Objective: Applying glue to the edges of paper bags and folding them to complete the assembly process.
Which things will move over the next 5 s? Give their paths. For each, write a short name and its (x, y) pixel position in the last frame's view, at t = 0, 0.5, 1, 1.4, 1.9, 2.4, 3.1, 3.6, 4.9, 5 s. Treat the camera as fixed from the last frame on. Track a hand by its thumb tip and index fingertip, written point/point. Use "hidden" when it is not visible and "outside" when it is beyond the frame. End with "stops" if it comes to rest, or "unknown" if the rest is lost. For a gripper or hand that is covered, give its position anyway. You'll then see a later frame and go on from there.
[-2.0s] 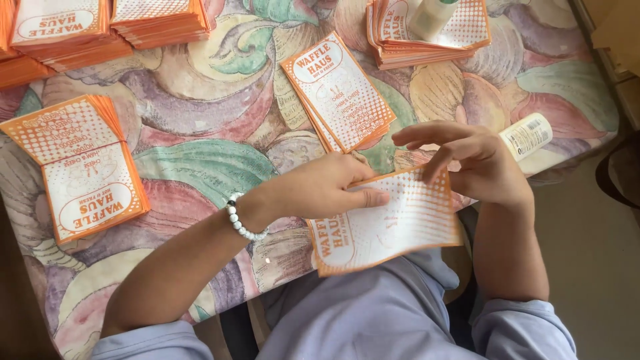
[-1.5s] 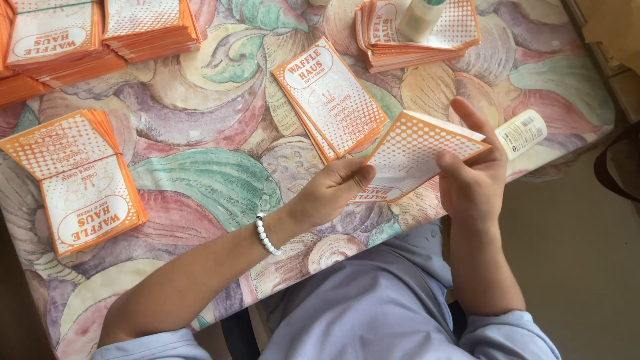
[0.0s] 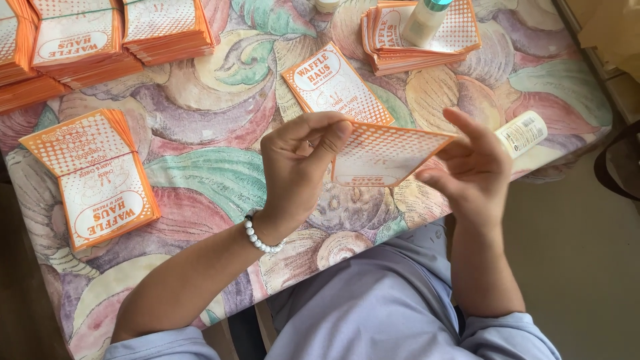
orange and white Waffle Haus paper bag: (385, 155) (386, 180) (400, 166) (405, 164) (404, 164) (396, 157) (389, 151) (378, 155) (557, 58) (557, 58)
orange and white Waffle Haus paper bag: (337, 92) (337, 92) (337, 92) (337, 92) (337, 92) (337, 92) (337, 92) (337, 92) (348, 102) (346, 102)
left hand: (348, 130)/(345, 121) (375, 149)/(375, 146) (361, 134)/(363, 131) (357, 131)/(358, 127) (356, 131)/(356, 128) (355, 130)/(355, 130) (341, 128)/(341, 126) (351, 137)/(351, 133) (351, 159)/(351, 131) (355, 159)/(352, 127)
right hand: (423, 173)/(451, 115) (405, 185)/(429, 112) (444, 165)/(487, 111) (464, 152)/(512, 111) (467, 149)/(512, 108) (448, 140)/(474, 107) (498, 128)/(505, 131) (404, 147)/(416, 147) (439, 96)/(467, 68) (384, 129)/(406, 103)

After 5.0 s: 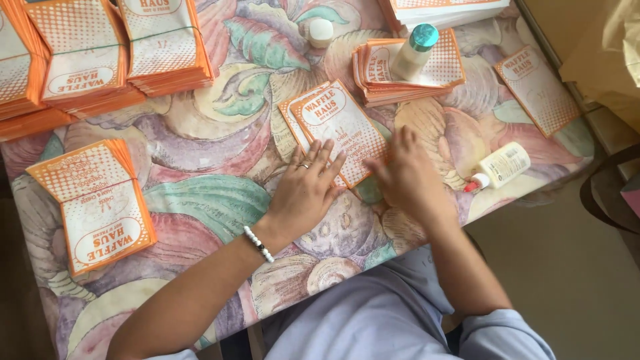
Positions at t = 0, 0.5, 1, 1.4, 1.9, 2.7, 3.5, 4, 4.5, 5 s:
orange and white Waffle Haus paper bag: (338, 133) (342, 126) (350, 167) (358, 177) (365, 173) (372, 168) stops
white glue bottle with red nozzle: (502, 166) (502, 166) (502, 166) (502, 166) (512, 175) (404, 240) (388, 246) (390, 245) (398, 237) (413, 228)
left hand: (346, 186)/(344, 155) (347, 183)/(317, 143) (322, 188)/(327, 192) (340, 219)/(340, 206) (360, 215)/(381, 188) (347, 231)/(387, 205) stops
right hand: (376, 157)/(397, 132) (375, 163)/(370, 145) (365, 248)/(378, 162) (470, 167)/(495, 143) (502, 155)/(502, 159) (385, 233)/(398, 213) (376, 237)/(389, 222) (378, 238)/(392, 224) (389, 229)/(400, 217) (409, 214)/(421, 207)

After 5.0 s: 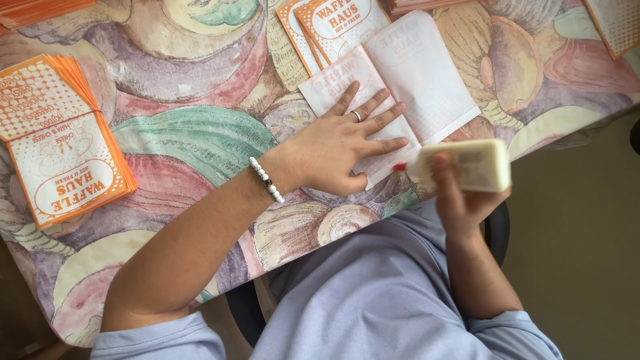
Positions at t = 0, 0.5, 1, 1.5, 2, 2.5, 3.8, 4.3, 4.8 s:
orange and white Waffle Haus paper bag: (392, 96) (393, 95) (380, 108) (393, 106) (404, 100) stops
white glue bottle with red nozzle: (460, 167) (496, 152) (553, 132) (587, 137) (538, 165) (452, 187) (505, 170) (527, 166) (534, 162)
left hand: (364, 178)/(408, 143) (362, 178)/(409, 143) (388, 169)/(410, 139) (408, 141)/(437, 104) (418, 155)/(433, 119) (384, 173)/(408, 143) (380, 176)/(410, 144) stops
right hand: (440, 153)/(454, 145) (478, 137)/(490, 133) (547, 120)/(536, 119) (586, 125)/(569, 116) (512, 151)/(528, 142) (417, 175)/(433, 169) (480, 152)/(496, 153) (503, 147)/(525, 145) (515, 143)/(529, 143)

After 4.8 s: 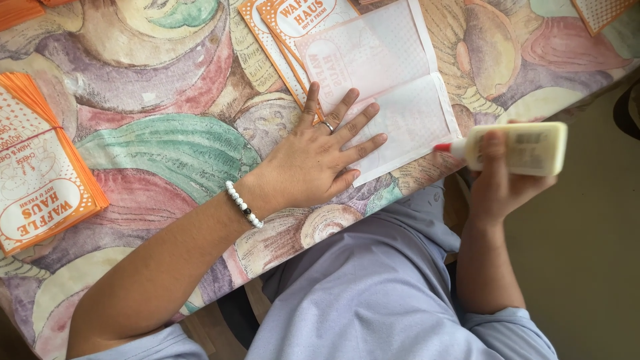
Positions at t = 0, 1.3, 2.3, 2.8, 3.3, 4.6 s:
orange and white Waffle Haus paper bag: (378, 92) (374, 100) (390, 143) (365, 170) (387, 117) (379, 160)
white glue bottle with red nozzle: (513, 149) (521, 93) (517, 89) stops
left hand: (359, 175)/(387, 138) (356, 166)/(368, 146) (367, 217)/(349, 207) (350, 138)/(352, 140) (351, 122)/(334, 137) (341, 145)/(345, 137)
right hand: (494, 130)/(509, 129) (515, 89)/(526, 76) (410, 146)/(410, 135) (381, 149)/(377, 144) (421, 101)/(453, 16) (425, 144)/(529, 58)

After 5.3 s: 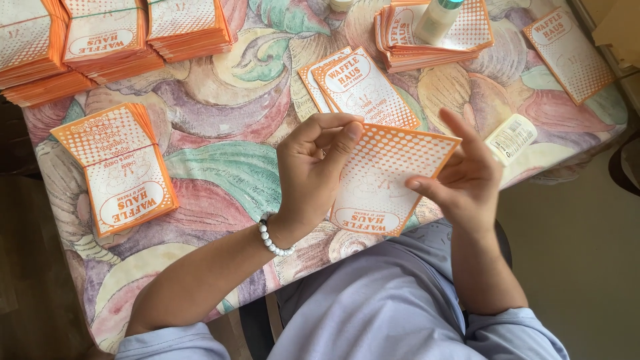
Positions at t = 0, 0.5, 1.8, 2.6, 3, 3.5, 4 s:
orange and white Waffle Haus paper bag: (390, 177) (404, 196) (423, 160) (413, 149) (380, 144) (396, 149) (405, 145)
left hand: (358, 130)/(357, 123) (392, 161)/(384, 161) (367, 128)/(366, 126) (361, 121)/(366, 118) (361, 120)/(367, 121) (356, 115)/(360, 117) (353, 113)/(358, 113)
right hand: (414, 182)/(451, 111) (417, 188)/(434, 125) (477, 145)/(522, 109) (456, 130)/(466, 116) (390, 126)/(391, 126) (456, 145)/(459, 144) (506, 132)/(501, 136)

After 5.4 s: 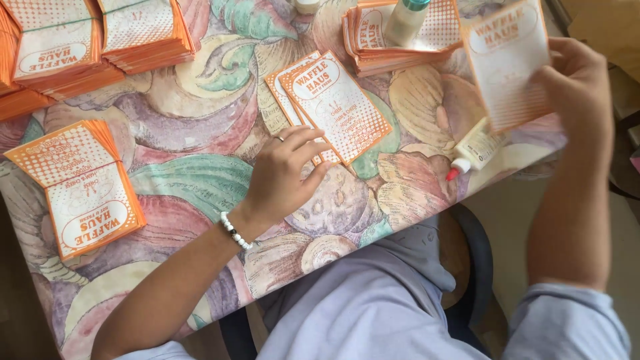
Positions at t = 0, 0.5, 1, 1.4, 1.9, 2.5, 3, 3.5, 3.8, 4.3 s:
orange and white Waffle Haus paper bag: (510, 62) (538, 47) (541, 58) stops
orange and white Waffle Haus paper bag: (335, 107) (335, 107) (325, 103) (324, 105) (320, 139) (334, 142) (331, 142) (325, 142) stops
white glue bottle with red nozzle: (480, 145) (480, 145) (480, 145) (480, 145) (480, 145) (480, 145) (458, 155) (360, 201) (368, 195) (352, 206)
left hand: (330, 160)/(330, 147) (322, 156)/(315, 159) (337, 178)/(336, 142) (287, 130)/(294, 127) (328, 169)/(332, 147) (322, 194)/(342, 157) (316, 203)/(342, 159) (320, 206)/(342, 159) stops
right hand: (540, 78)/(530, 45) (521, 70)/(544, 53) (353, 148)/(380, 123) (351, 163)/(336, 141) (351, 199)/(340, 157) (479, 137)/(536, 133) (461, 144)/(455, 135) (338, 200)/(351, 188) (348, 189)/(361, 181) (336, 200)/(347, 192)

